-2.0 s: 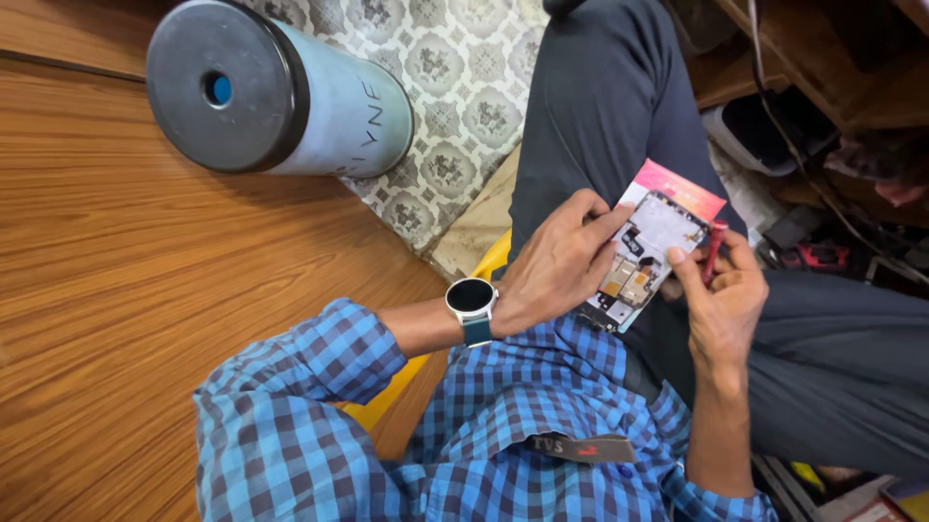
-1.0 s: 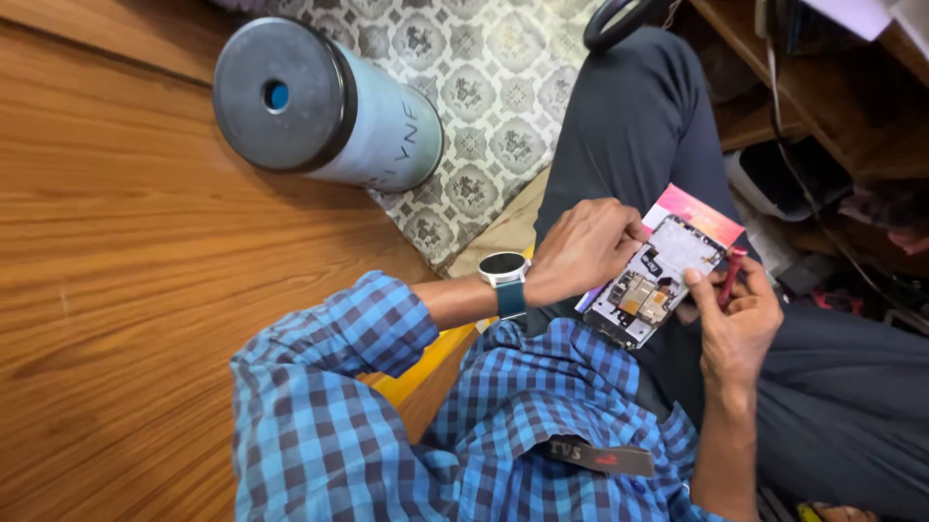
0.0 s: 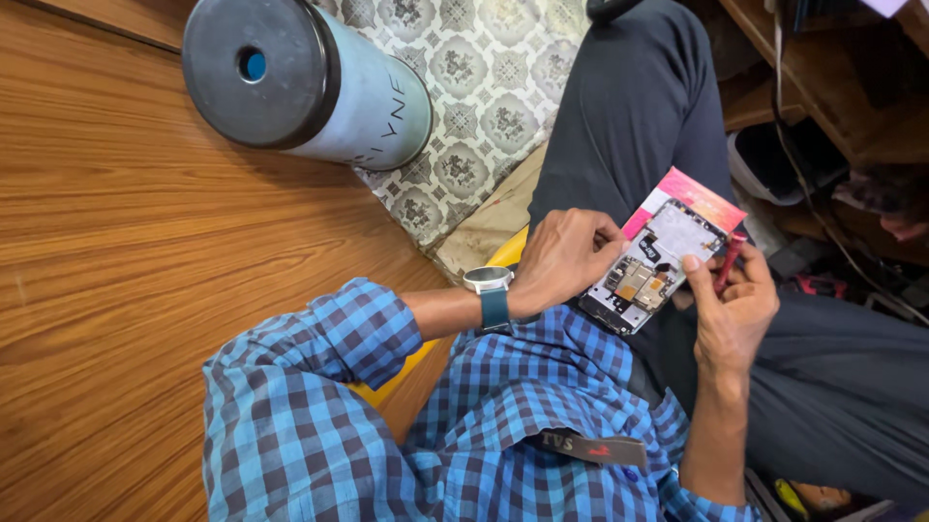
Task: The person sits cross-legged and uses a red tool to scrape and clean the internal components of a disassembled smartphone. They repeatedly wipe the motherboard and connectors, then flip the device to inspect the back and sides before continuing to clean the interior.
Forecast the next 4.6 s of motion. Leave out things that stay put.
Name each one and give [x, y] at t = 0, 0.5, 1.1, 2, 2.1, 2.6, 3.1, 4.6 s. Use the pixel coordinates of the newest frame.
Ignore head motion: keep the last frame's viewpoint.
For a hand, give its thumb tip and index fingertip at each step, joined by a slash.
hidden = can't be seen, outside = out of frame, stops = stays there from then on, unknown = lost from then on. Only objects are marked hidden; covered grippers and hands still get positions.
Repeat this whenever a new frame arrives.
red screwdriver: [727, 264] [722, 262] [720, 265] [725, 266] [724, 266] [723, 272] [731, 269] [749, 278]
left hand: [623, 241]/[615, 240] [620, 240]/[614, 238] [623, 246]/[612, 241] [627, 248]/[614, 236] [624, 245]/[613, 234] [631, 245]/[632, 221] [636, 242]/[644, 231] [635, 260]/[641, 222]
right hand: [686, 260]/[715, 239] [683, 260]/[713, 242] [683, 261]/[710, 240] [684, 263]/[712, 241] [683, 261]/[713, 241] [684, 266]/[720, 243] [678, 261]/[737, 238] [718, 261]/[742, 255]

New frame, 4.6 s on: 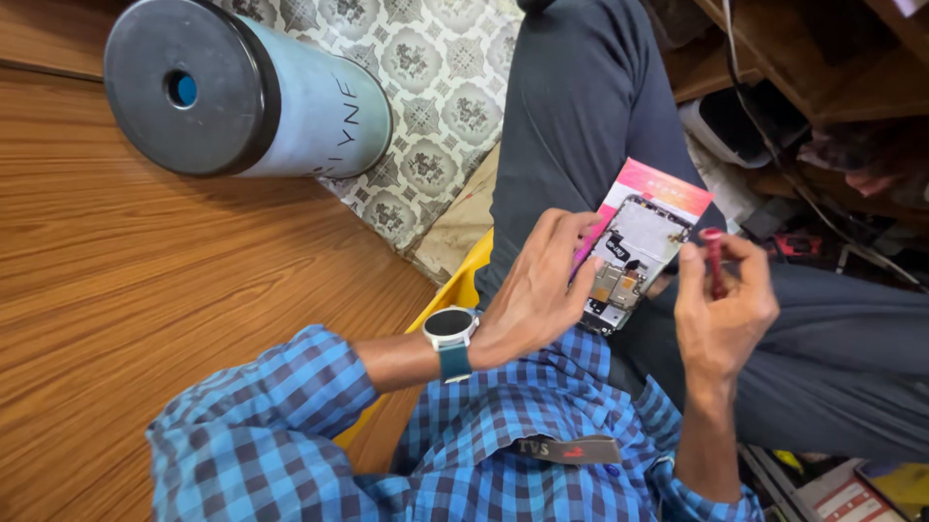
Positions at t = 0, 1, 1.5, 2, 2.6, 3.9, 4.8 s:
red screwdriver: [714, 261] [625, 264] [596, 294] [604, 301] [610, 298] [598, 298] [599, 301]
left hand: [595, 260]/[596, 220] [597, 238]/[598, 228] [593, 251]/[600, 231] [589, 263]/[605, 237] [602, 268]/[604, 251] [588, 264]/[602, 238] [596, 269]/[596, 256]
right hand: [682, 247]/[705, 238] [611, 267]/[624, 240] [606, 287]/[605, 277] [600, 290]/[625, 266] [603, 289]/[624, 265] [605, 294]/[609, 268] [602, 292]/[613, 278]

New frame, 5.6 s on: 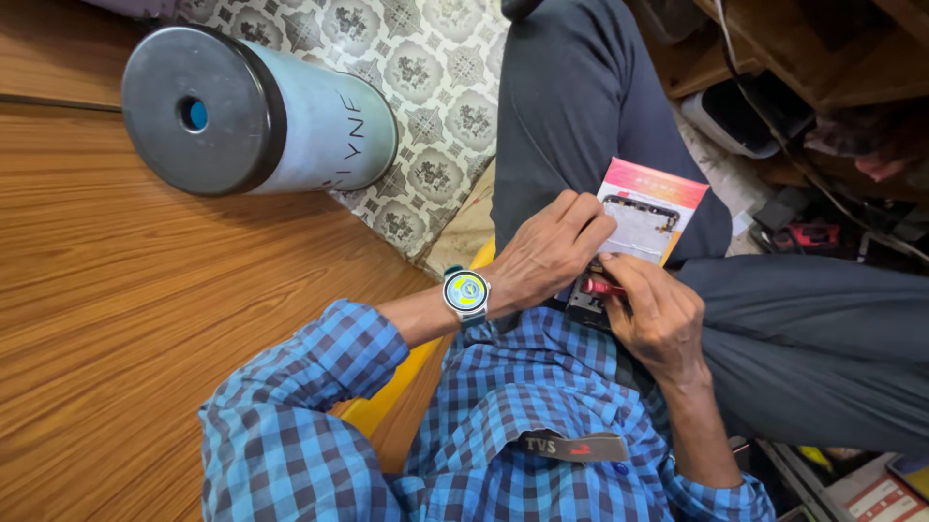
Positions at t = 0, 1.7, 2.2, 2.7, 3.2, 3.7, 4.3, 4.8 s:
smartphone display and frame: [624, 261] [621, 266] [621, 266] [630, 248] [633, 252] [630, 255] [628, 252] [612, 245]
phone motherboard: hidden [615, 279] [615, 279] [622, 265] [617, 278] [617, 279] [618, 268] [594, 254]
red screwdriver: [602, 287] [695, 218] [673, 235] [654, 249] [637, 262] [631, 270] [740, 238] [723, 225]
left hand: [591, 250]/[608, 224] [629, 205]/[644, 200] [569, 243]/[555, 204] [602, 257]/[586, 202] [599, 253]/[596, 217] [597, 256]/[595, 214] [585, 275]/[591, 207] [559, 234]/[583, 212]
right hand: [611, 282]/[609, 257] [641, 222]/[662, 204] unknown

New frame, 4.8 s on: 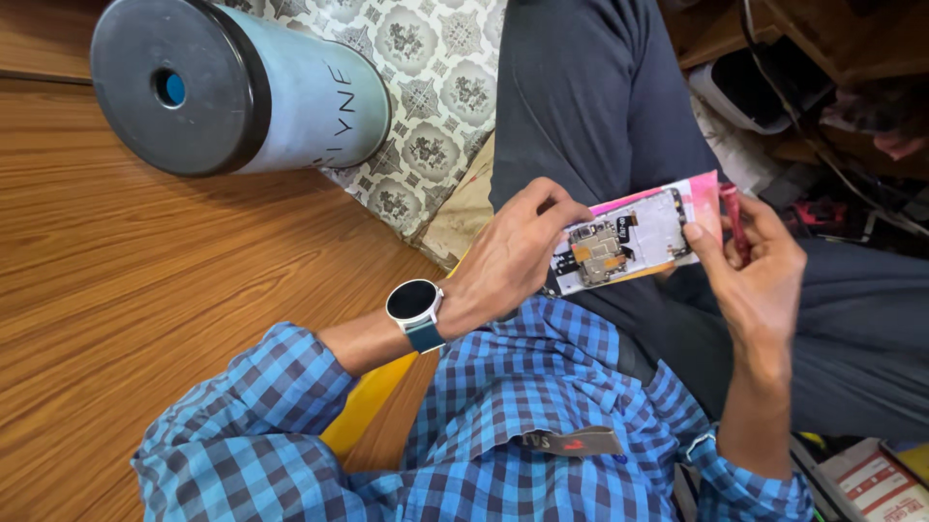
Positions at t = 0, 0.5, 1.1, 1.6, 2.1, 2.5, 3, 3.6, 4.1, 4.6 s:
smartphone display and frame: [617, 242] [619, 228] [622, 223] [613, 225] [621, 215] [618, 222] [605, 222] [631, 225] [616, 233] [613, 232]
phone motherboard: [598, 251] [601, 238] [601, 239] [597, 239] [600, 233] [597, 239] [600, 240] [625, 244] [612, 252] [607, 252]
red screwdriver: [736, 222] [751, 211] [778, 167] hidden hidden hidden hidden hidden hidden hidden
flat pink box: [639, 232] [641, 221] [641, 199] [635, 202] [644, 190] [650, 198] [629, 189] [657, 180] [670, 181] [680, 201]
left hand: [561, 235]/[587, 212] [581, 245]/[571, 172] [574, 250]/[571, 188] [574, 244]/[568, 189] [579, 244]/[574, 196] [585, 251]/[582, 200] [573, 236]/[566, 196] [579, 232]/[570, 200] [568, 215]/[592, 211] [576, 213]/[590, 207]
right hand: [695, 223]/[722, 193] [699, 218]/[725, 192] [733, 170]/[759, 142] unknown

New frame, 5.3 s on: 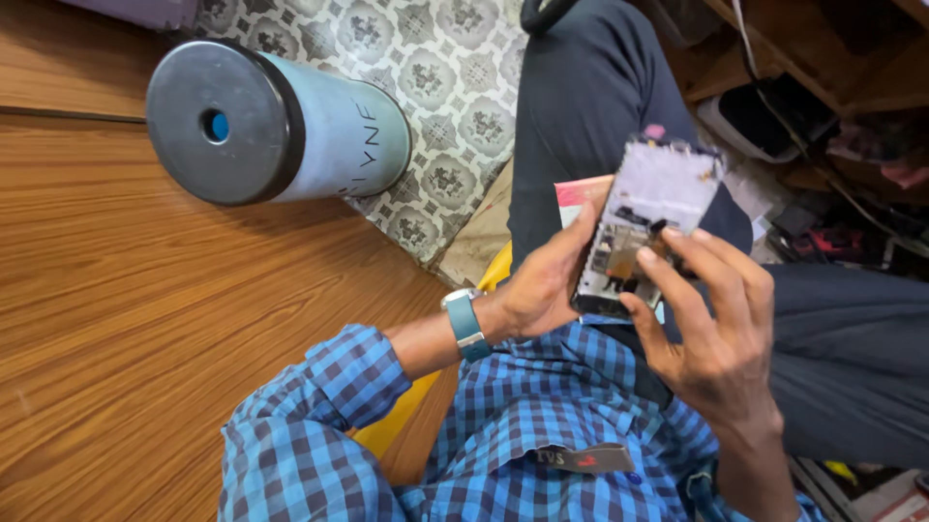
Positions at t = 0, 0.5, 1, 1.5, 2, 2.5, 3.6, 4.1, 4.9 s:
smartphone display and frame: [647, 229] [643, 226] [635, 247] [640, 254] [640, 262] [630, 248] [582, 246] [587, 255] [583, 246]
phone motherboard: [633, 254] [641, 259] [644, 277] [646, 282] [650, 288] [633, 281] [638, 251] stops
left hand: [587, 202]/[657, 204] [595, 215]/[661, 197] [552, 171]/[633, 153] [596, 201]/[629, 211] [576, 204]/[613, 215] [559, 201]/[653, 198] [569, 216]/[551, 161] [595, 237]/[555, 162] [603, 232]/[534, 176]
right hand: [629, 289]/[658, 253] [603, 278]/[666, 230] [600, 303]/[661, 256] [612, 306]/[667, 260] [614, 314]/[673, 271] [603, 303]/[653, 255] [627, 272]/[667, 234] [595, 320]/[616, 285] [636, 312]/[655, 304]

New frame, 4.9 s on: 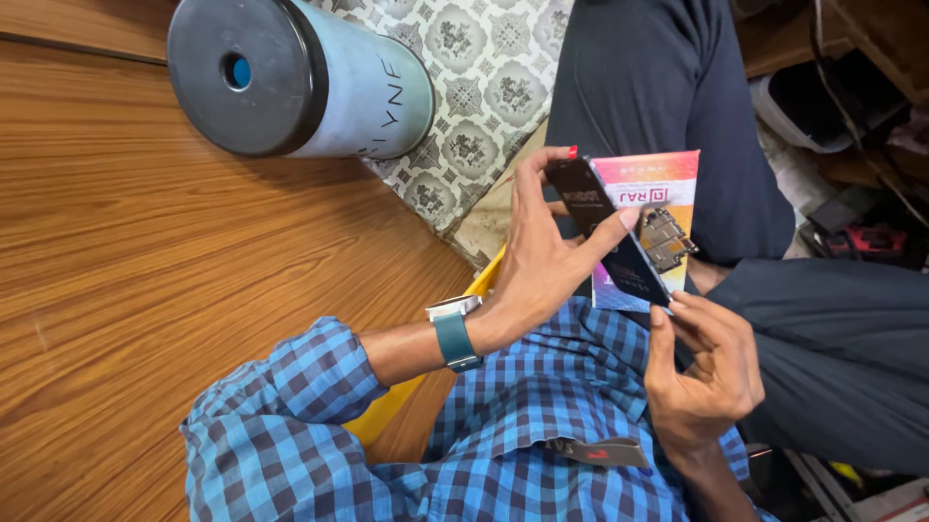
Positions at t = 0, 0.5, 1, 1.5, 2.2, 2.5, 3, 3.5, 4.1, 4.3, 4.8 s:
smartphone display and frame: [608, 232] [608, 239] [607, 232] [605, 226] [601, 228] [602, 223] [594, 222] [591, 222] [583, 226] [601, 223] [641, 226]
left hand: [633, 218]/[562, 151] [628, 233]/[565, 168] [621, 220]/[562, 147] [611, 207]/[567, 126] [599, 199]/[565, 121] [609, 202]/[563, 122] [615, 206]/[560, 124] [604, 203]/[559, 116] [593, 195]/[558, 132] [592, 189]/[544, 127] [600, 219]/[616, 157]
right hand: [658, 307]/[680, 301] [638, 297]/[671, 292] [627, 312]/[672, 289] [626, 314]/[655, 283] [620, 314]/[636, 289] [627, 309]/[651, 287] [622, 307]/[651, 287] [602, 308]/[630, 314] [607, 306]/[645, 301] [630, 291]/[663, 250] [608, 308]/[682, 222]

